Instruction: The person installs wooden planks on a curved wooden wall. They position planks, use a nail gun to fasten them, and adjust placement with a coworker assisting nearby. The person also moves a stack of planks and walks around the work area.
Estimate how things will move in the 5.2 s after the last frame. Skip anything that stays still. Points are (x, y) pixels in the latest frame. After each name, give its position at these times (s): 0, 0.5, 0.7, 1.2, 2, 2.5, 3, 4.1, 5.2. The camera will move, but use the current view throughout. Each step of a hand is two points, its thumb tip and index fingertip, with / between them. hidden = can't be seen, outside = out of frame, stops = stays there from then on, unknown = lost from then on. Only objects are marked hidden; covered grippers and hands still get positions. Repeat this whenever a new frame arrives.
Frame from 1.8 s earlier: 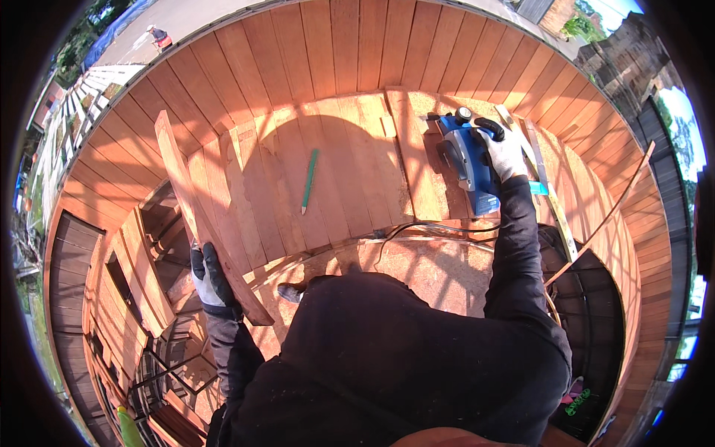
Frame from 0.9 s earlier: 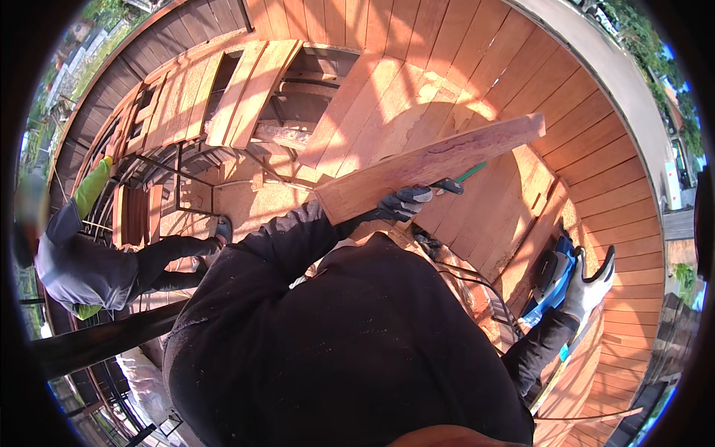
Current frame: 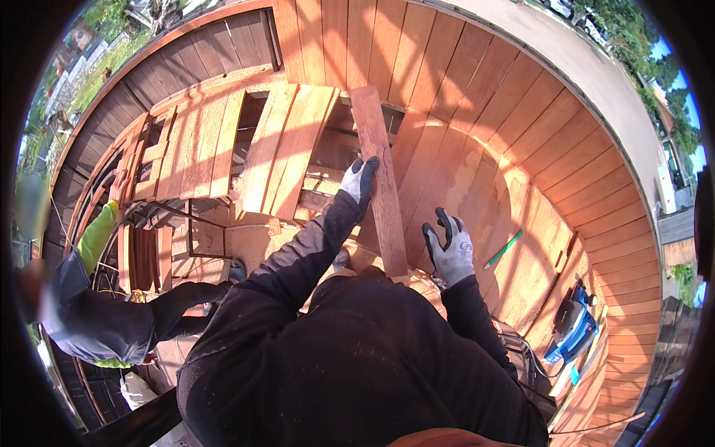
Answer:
left hand: (374, 159)/(380, 164) (376, 155)/(377, 160) (380, 155)/(380, 160) (382, 159)/(384, 166) (390, 170)/(383, 163) (390, 171)/(372, 160) (388, 178)/(370, 161) (347, 183)/(351, 176) (316, 170)/(298, 141)
right hand: (425, 234)/(442, 210) (444, 212)/(463, 196) (444, 212)/(463, 197) (446, 213)/(464, 197) (444, 215)/(464, 198) (445, 212)/(464, 197) (444, 212)/(464, 198) (427, 201)/(439, 183) (417, 197)/(426, 178)

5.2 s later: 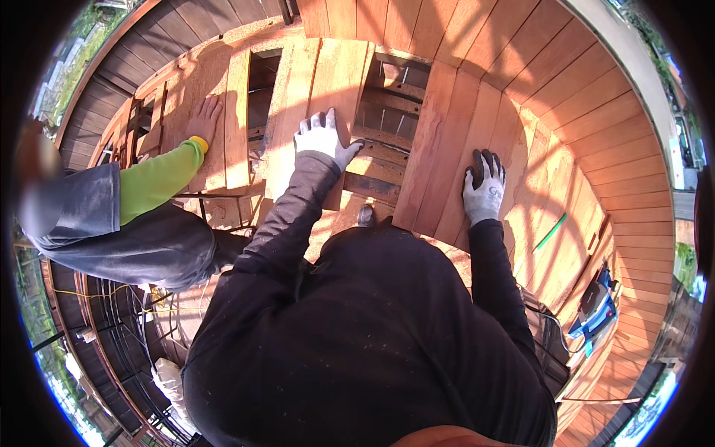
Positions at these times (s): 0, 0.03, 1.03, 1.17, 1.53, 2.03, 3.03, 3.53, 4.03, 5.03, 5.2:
light orange wooden plank: (342, 117) (342, 117) (383, 118) (383, 118) (366, 113) (393, 128) (400, 134) stops
left hand: (355, 139)/(330, 105) (353, 142)/(328, 108) (379, 123)/(385, 115) (378, 123)/(384, 115) (370, 115)/(365, 107) (388, 127)/(378, 110) (400, 128)/(398, 116) (395, 126)/(394, 134) (408, 142)/(373, 117) (268, 151)/(250, 141) (290, 153)/(261, 141)
right hand: (470, 170)/(480, 150) (470, 171)/(479, 151) (467, 167)/(478, 148) (466, 167)/(478, 148) (466, 168)/(477, 149) (467, 167)/(479, 149) (467, 167)/(478, 148) (468, 166)/(479, 148) (452, 170)/(467, 143) (489, 187)/(507, 167) (489, 190)/(506, 171)

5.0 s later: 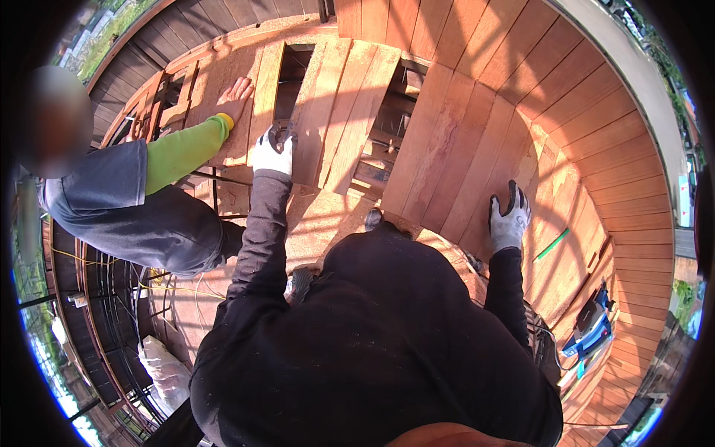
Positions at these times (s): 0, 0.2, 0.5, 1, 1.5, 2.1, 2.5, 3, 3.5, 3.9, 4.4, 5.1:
pale wooden plank: (317, 112) (317, 112) (321, 107) (305, 103) (339, 104) (391, 132) (393, 131) (396, 133) (393, 130) (387, 127) (387, 127) (380, 120)
left hand: (291, 139)/(275, 128) (311, 144)/(285, 130) (322, 134)/(286, 120) (310, 126)/(297, 111) (323, 121)/(331, 121) (381, 139)/(378, 140) (384, 138)/(384, 127) (399, 148)/(395, 133) (397, 151)/(399, 134) (368, 202)/(388, 153) stops

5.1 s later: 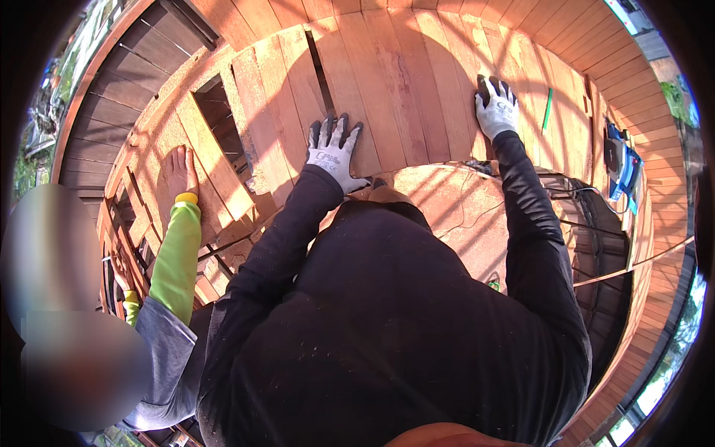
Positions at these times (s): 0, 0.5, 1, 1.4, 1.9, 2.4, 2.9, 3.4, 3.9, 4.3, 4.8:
tan wooden plank: (309, 106) (309, 106) (309, 106) (311, 105) (313, 108) (296, 109) (307, 96) (288, 105) (260, 118) (258, 119) (308, 99)
reddish-brown wooden plank: (259, 125) (259, 125) (259, 125) (270, 126) (257, 126) (259, 125) (216, 130) (191, 147) (181, 153) (185, 153) (188, 155)
salmon-colored wooden plank: (284, 115) (284, 115) (284, 115) (284, 115) (279, 117) (275, 126) (245, 147) (224, 160) (221, 167) stops
left hand: (366, 179)/(358, 124) (275, 182)/(258, 169) (276, 175)/(254, 165) (277, 116)/(249, 112) (264, 113)/(267, 114) (277, 127)/(250, 107) (252, 149)/(222, 125) (230, 161)/(194, 143) (225, 166)/(192, 150) (225, 168)/(194, 151) (229, 171)/(197, 152)
right hand: (475, 96)/(486, 78) (375, 163)/(368, 148) (319, 143)/(323, 116) (298, 123)/(319, 86) (306, 106)/(336, 76) (289, 115)/(305, 80) (299, 95)/(320, 72) (278, 107)/(295, 83) (254, 122)/(261, 94) (251, 124)/(253, 98) (298, 99)/(318, 75)

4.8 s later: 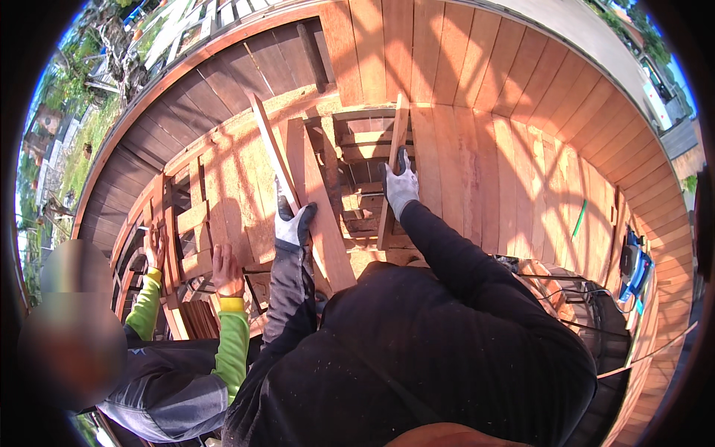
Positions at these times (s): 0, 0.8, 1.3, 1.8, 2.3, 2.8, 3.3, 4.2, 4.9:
tan wooden plank: (394, 170) (392, 178) (394, 174) (390, 176) (402, 178) (394, 169) (401, 176) (407, 176) (406, 188)
reddish-brown wooden plank: (283, 177) (277, 183) (285, 181) (280, 188) (284, 181) (275, 169) (282, 183) (268, 210) (256, 230)
salmon-colored wooden plank: (317, 205) (314, 211) (321, 209) (315, 214) (320, 208) (312, 204) (319, 210) (310, 233) (305, 248)
left hand: (313, 207)/(287, 178) (310, 213)/(285, 186) (316, 212)/(289, 182) (310, 214)/(285, 187) (313, 215)/(289, 188) (304, 200)/(290, 182) (313, 215)/(291, 191) (303, 231)/(277, 208) (297, 258)/(265, 237)
right hand: (386, 167)/(406, 151) (394, 171)/(400, 160) (396, 163)/(400, 149) (393, 165)/(390, 155) (384, 188)/(421, 156) (382, 178)/(405, 156) (385, 179)/(406, 156) (391, 187)/(393, 175) (400, 134)/(396, 127)

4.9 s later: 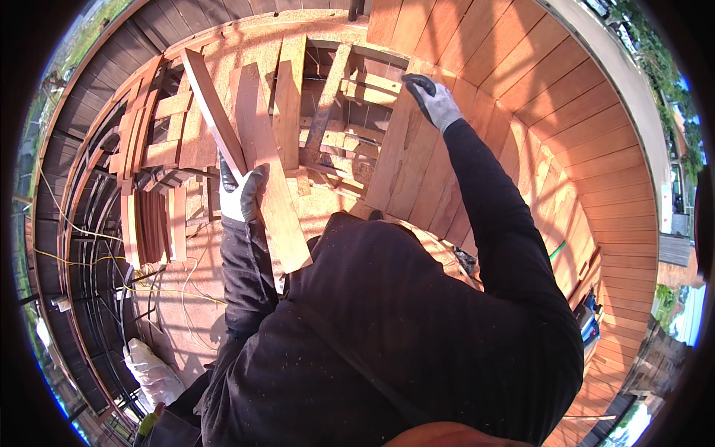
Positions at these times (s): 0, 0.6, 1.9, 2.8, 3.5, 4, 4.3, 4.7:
tan wooden plank: (394, 145) (405, 129) stops
reddish-brown wooden plank: (223, 134) (268, 138) (158, 252) (208, 116) (204, 94) (197, 96) (193, 94) (189, 92)
salmon-colored wooden plank: (266, 168) (306, 162) (185, 245) (351, 125) (348, 112) (348, 149) (340, 125) (344, 119)
left hand: (256, 175)/(231, 145) (300, 181)/(261, 145) (199, 271)/(158, 259) (222, 123)/(220, 112) (215, 105)/(215, 89) (208, 109)/(209, 98) (205, 101)/(206, 92) (203, 102)/(205, 95)
right hand: (410, 89)/(408, 81) (334, 178)/(325, 158) (229, 252)/(215, 243) (339, 149)/(354, 128) (331, 124)/(360, 107) (338, 212)/(364, 179) (330, 179)/(354, 151) (329, 143)/(359, 117)

